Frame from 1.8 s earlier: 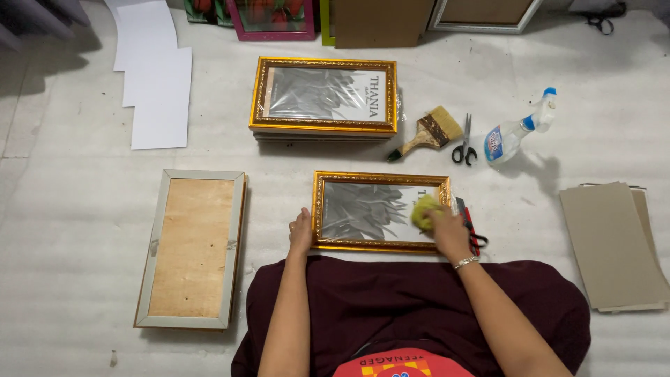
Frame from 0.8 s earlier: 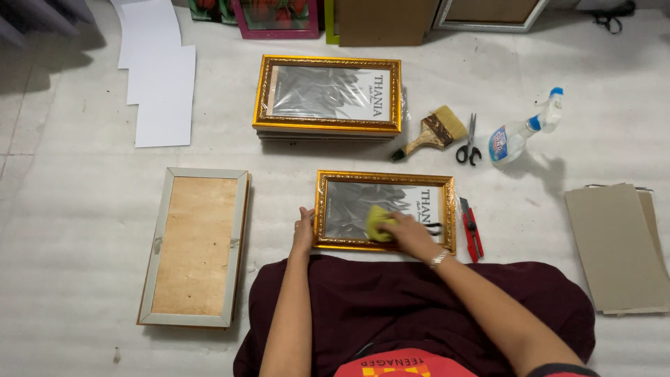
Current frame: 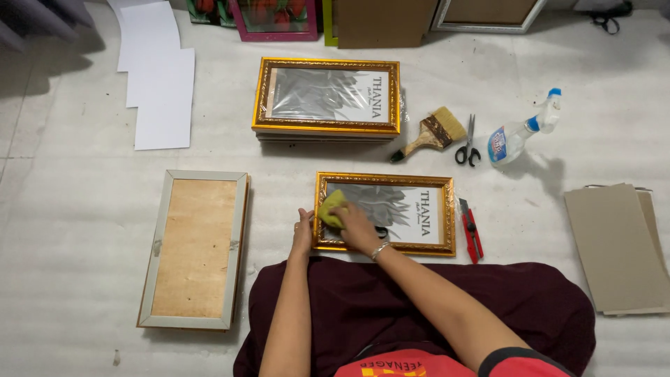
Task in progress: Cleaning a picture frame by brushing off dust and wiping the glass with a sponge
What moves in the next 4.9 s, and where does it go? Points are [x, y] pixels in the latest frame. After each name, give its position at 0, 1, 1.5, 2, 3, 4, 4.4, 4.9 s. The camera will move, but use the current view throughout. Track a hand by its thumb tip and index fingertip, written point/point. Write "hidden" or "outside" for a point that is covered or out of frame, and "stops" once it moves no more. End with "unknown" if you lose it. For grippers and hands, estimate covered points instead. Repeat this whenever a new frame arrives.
yellow-green sponge with black loop: [333, 208] [375, 229] [327, 237] [431, 241] [343, 226] [326, 204] [397, 199] [395, 201]
right hand: [347, 229]/[335, 210] [391, 240]/[378, 231] [347, 246]/[331, 239] [440, 249]/[429, 244] [358, 236]/[345, 231] [340, 225]/[325, 208] [404, 213]/[392, 202] [395, 221]/[391, 200]

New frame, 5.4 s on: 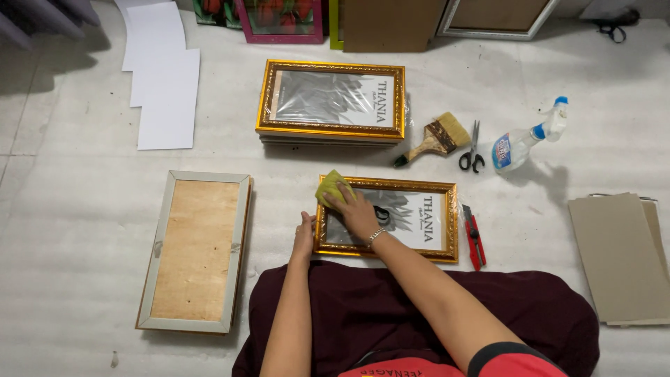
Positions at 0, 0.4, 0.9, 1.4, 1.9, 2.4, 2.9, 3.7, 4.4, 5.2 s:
yellow-green sponge with black loop: [333, 190] [408, 195] [415, 192] [323, 202] [439, 205] [358, 206] [377, 223] [339, 225] [435, 236] [336, 228]
right hand: [344, 207]/[325, 193] [417, 208]/[402, 196] [400, 212]/[410, 183] [338, 217]/[317, 205] [445, 229]/[434, 205] [360, 231]/[354, 205] [383, 236]/[373, 225] [355, 244]/[341, 228] [446, 246]/[429, 239] [354, 239]/[334, 226]

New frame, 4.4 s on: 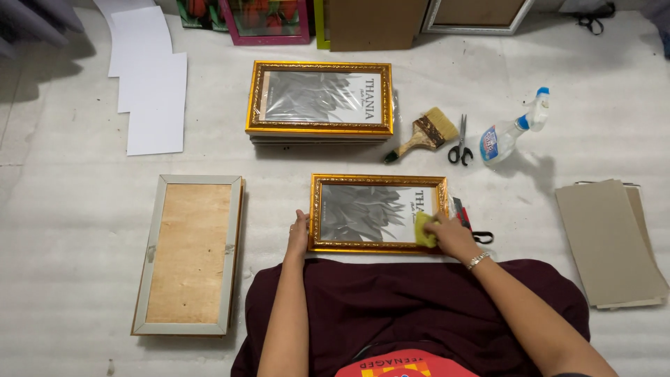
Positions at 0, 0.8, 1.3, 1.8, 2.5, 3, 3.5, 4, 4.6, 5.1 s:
yellow-green sponge with black loop: [426, 229] [328, 225] [436, 233] [349, 221] [428, 211] [340, 205] [386, 199] [414, 193] [333, 202] [429, 201]
right hand: [437, 238]/[421, 232] [347, 235]/[326, 223] [452, 241]/[435, 234] [359, 238]/[348, 221] [431, 231]/[424, 213] [350, 226]/[338, 203] [394, 213]/[380, 201] [408, 212]/[409, 188] [342, 215]/[328, 206] [431, 222]/[424, 198]

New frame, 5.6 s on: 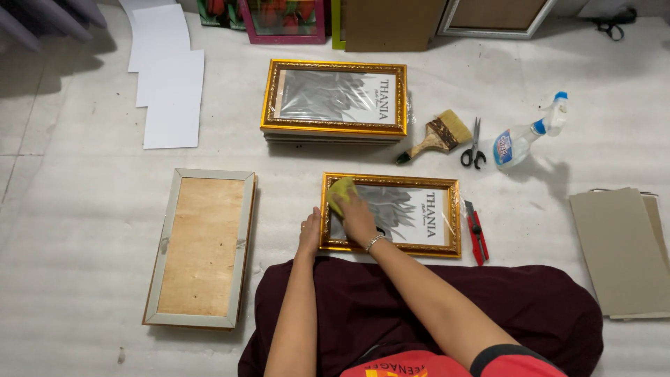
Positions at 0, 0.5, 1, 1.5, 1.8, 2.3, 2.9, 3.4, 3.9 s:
yellow-green sponge with black loop: [341, 195] [430, 218] [361, 203] [389, 226] [437, 231] [336, 222] [434, 234] [380, 224] [345, 214]
right hand: [350, 216]/[338, 196] [434, 236]/[423, 219] [371, 225]/[357, 202] [405, 240]/[388, 232] [455, 245]/[437, 235] [349, 239]/[337, 225] [449, 246]/[430, 236] [391, 240]/[380, 225] [360, 229]/[343, 216]

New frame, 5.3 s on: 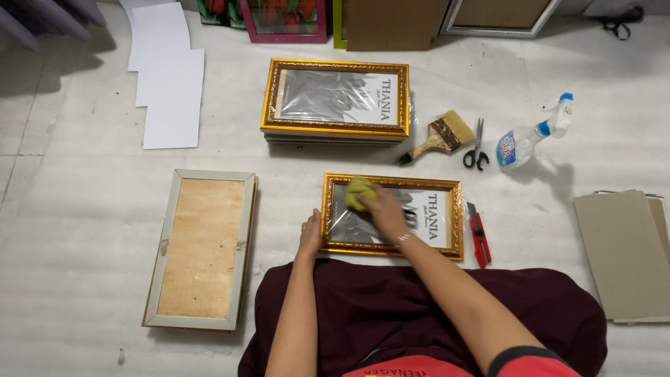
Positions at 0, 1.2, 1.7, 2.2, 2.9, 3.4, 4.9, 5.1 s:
yellow-green sponge with black loop: [359, 195] [340, 199] [443, 215] [365, 202] [425, 228] [381, 221] [337, 222] [347, 220]
right hand: [363, 203]/[354, 196] [351, 219]/[338, 200] [451, 234]/[441, 215] [363, 225]/[363, 198] [439, 239]/[424, 228] [391, 239]/[378, 220] [347, 243]/[336, 222] [362, 239]/[347, 219]

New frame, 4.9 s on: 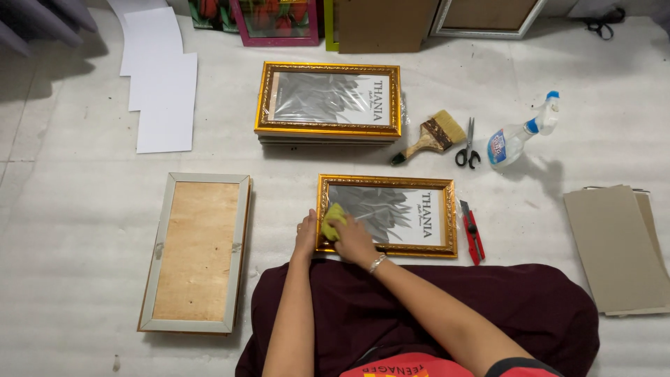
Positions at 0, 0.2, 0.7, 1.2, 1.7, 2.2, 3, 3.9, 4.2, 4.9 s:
yellow-green sponge with black loop: [333, 221] [343, 219] [435, 197] [337, 191] [333, 233] [354, 187] [378, 191] [401, 196] [410, 235] [420, 234]
right hand: [343, 242]/[332, 222] [358, 237]/[343, 218] [428, 216]/[436, 191] [346, 209]/[335, 188] [352, 246]/[335, 236] [364, 194]/[351, 187] [385, 199]/[372, 191] [410, 212]/[395, 197] [423, 241]/[410, 236] [436, 245]/[420, 233]

